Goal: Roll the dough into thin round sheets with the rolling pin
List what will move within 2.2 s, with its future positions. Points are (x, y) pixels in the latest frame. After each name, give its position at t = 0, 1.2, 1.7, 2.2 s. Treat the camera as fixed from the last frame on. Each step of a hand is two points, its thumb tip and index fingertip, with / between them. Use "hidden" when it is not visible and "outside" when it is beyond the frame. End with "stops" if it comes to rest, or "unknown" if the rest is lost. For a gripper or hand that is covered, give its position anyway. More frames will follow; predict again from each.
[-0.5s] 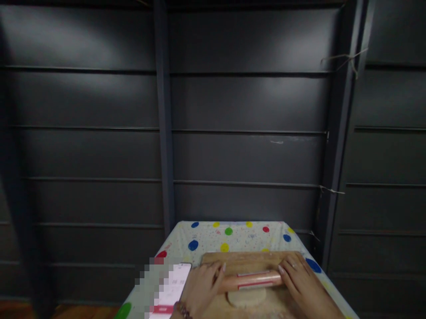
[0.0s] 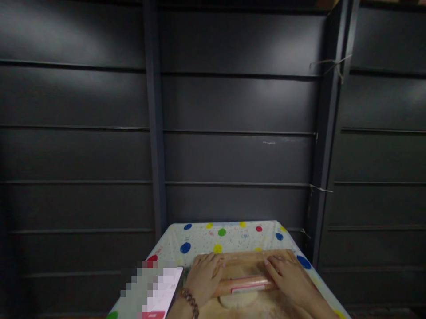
right hand: (271, 271)/(264, 265) (265, 260)/(257, 255) (266, 259)/(260, 254) (268, 262)/(260, 258)

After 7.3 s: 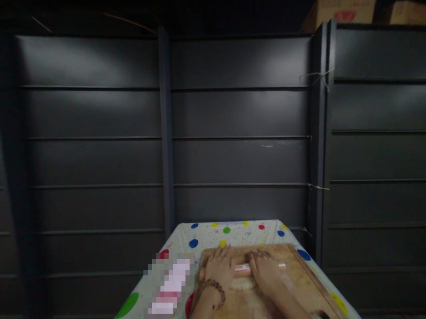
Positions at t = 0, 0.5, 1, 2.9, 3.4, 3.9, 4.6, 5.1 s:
wooden rolling pin with label: (248, 269) (246, 272) (248, 275) (244, 273) (247, 283) (244, 276) (241, 267) (242, 268)
right hand: (256, 262)/(249, 258) (259, 269)/(249, 256) (267, 246)/(262, 241) (269, 251)/(266, 242) (277, 268)/(269, 256) (271, 259)/(265, 255) (264, 243)/(264, 241) (263, 245)/(261, 243)

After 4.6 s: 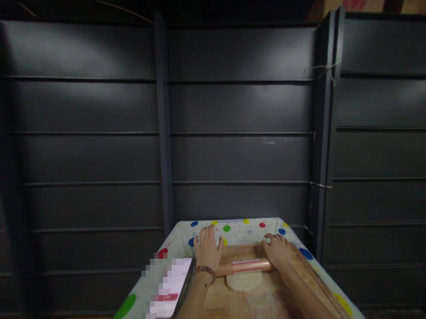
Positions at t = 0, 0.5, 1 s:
wooden rolling pin with label: (242, 267) (244, 267) (244, 276)
left hand: (217, 238)/(216, 228) (221, 244)/(215, 231) (227, 260)/(222, 248)
right hand: (266, 242)/(266, 239) (265, 244)/(263, 242) (272, 263)/(264, 254)

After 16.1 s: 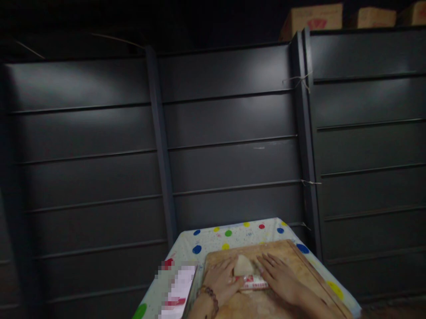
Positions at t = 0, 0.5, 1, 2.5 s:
wooden rolling pin with label: (252, 283) (250, 274) (245, 268) (242, 258)
right hand: (261, 272)/(257, 262) (259, 261)/(253, 254) (253, 243)/(254, 236) (253, 221)/(251, 221)

